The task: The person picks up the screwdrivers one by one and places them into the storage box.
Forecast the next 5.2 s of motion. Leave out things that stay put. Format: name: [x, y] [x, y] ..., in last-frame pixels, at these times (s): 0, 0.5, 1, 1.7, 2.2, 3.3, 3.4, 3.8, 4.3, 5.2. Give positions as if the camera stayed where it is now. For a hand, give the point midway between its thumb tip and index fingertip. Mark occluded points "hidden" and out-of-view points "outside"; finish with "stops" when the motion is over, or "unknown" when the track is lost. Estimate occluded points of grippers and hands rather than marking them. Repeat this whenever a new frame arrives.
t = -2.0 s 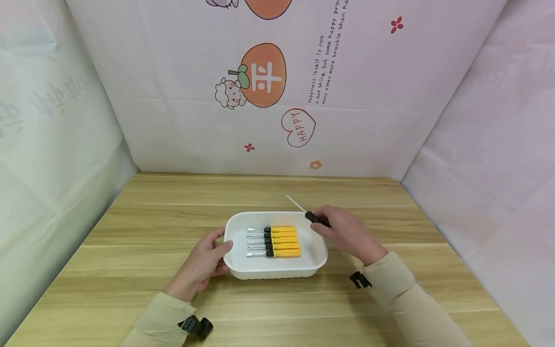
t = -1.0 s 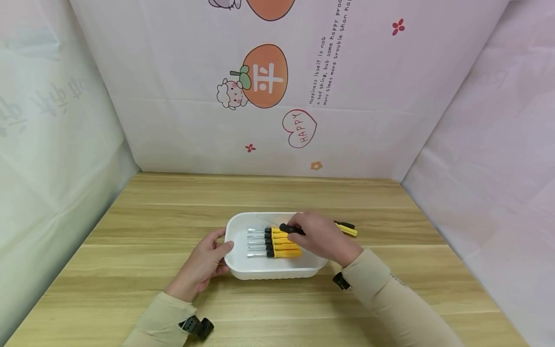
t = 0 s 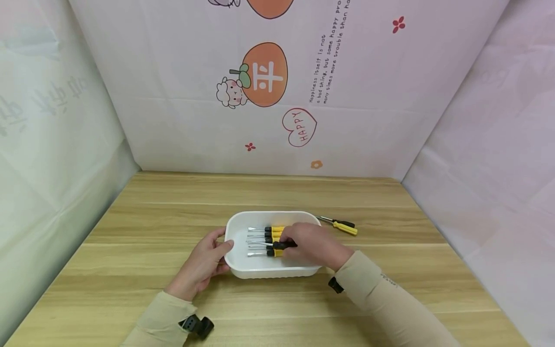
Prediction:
large black-handled screwdriver: [277, 246] [275, 254] [276, 257] stops
right hand: [288, 251] [287, 260] [287, 262] [287, 263] [288, 263] [288, 262] [288, 262] [288, 262] [287, 260] [291, 229]

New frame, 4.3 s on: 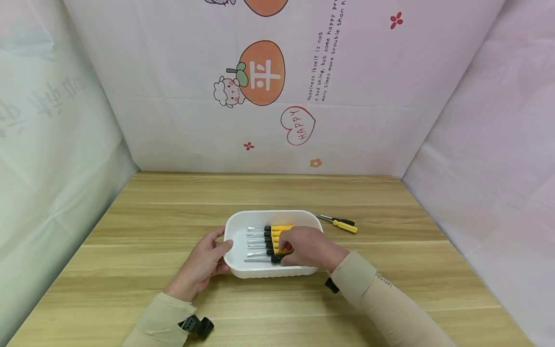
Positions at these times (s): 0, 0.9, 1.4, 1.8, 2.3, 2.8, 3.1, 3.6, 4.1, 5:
right hand: [286, 260] [290, 228] [297, 212] [302, 205] [312, 200] [322, 200] [327, 201] [333, 206] [338, 209] [343, 223]

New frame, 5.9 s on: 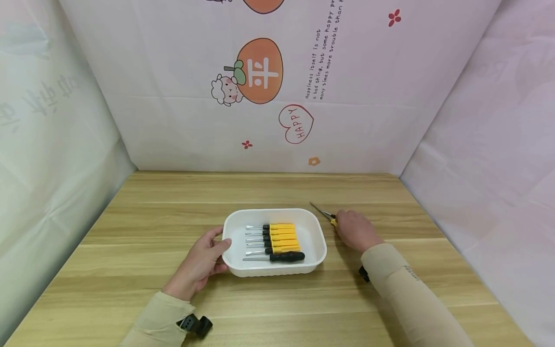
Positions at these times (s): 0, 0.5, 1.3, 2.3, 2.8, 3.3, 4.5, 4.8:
long yellow-handled screwdriver: [332, 220] [331, 220] [326, 216] [312, 212] [302, 219] [289, 228] [277, 255] [275, 258]
right hand: [344, 225] [344, 227] [337, 221] [323, 218] [313, 224] [303, 233] [292, 257] [290, 259]

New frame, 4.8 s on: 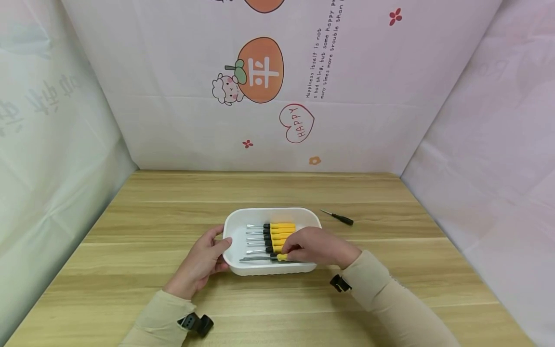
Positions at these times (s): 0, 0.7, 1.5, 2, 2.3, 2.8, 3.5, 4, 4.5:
right hand: [291, 258] [290, 262] [289, 262] [289, 262] [289, 262] [290, 262] [290, 256] [290, 245] [294, 234]

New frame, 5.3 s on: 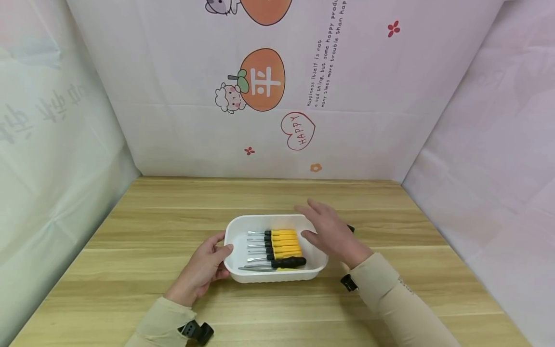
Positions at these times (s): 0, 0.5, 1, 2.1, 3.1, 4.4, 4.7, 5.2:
small black screwdriver: [350, 228] [350, 228] [350, 228] [350, 228] [338, 223] stops
right hand: [304, 221] [311, 213] [320, 208] [338, 206] [343, 216] [346, 231] [347, 231] [343, 227]

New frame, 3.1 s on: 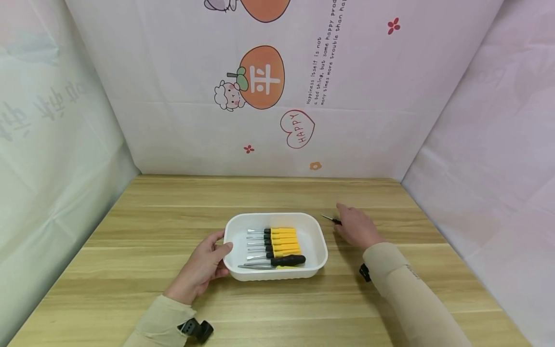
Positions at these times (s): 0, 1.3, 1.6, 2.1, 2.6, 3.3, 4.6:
small black screwdriver: [337, 222] [336, 223] [336, 224] [334, 222] [331, 217] [325, 212] [310, 212]
right hand: [343, 215] [346, 229] [347, 229] [342, 226] [338, 222] [334, 216] [318, 215]

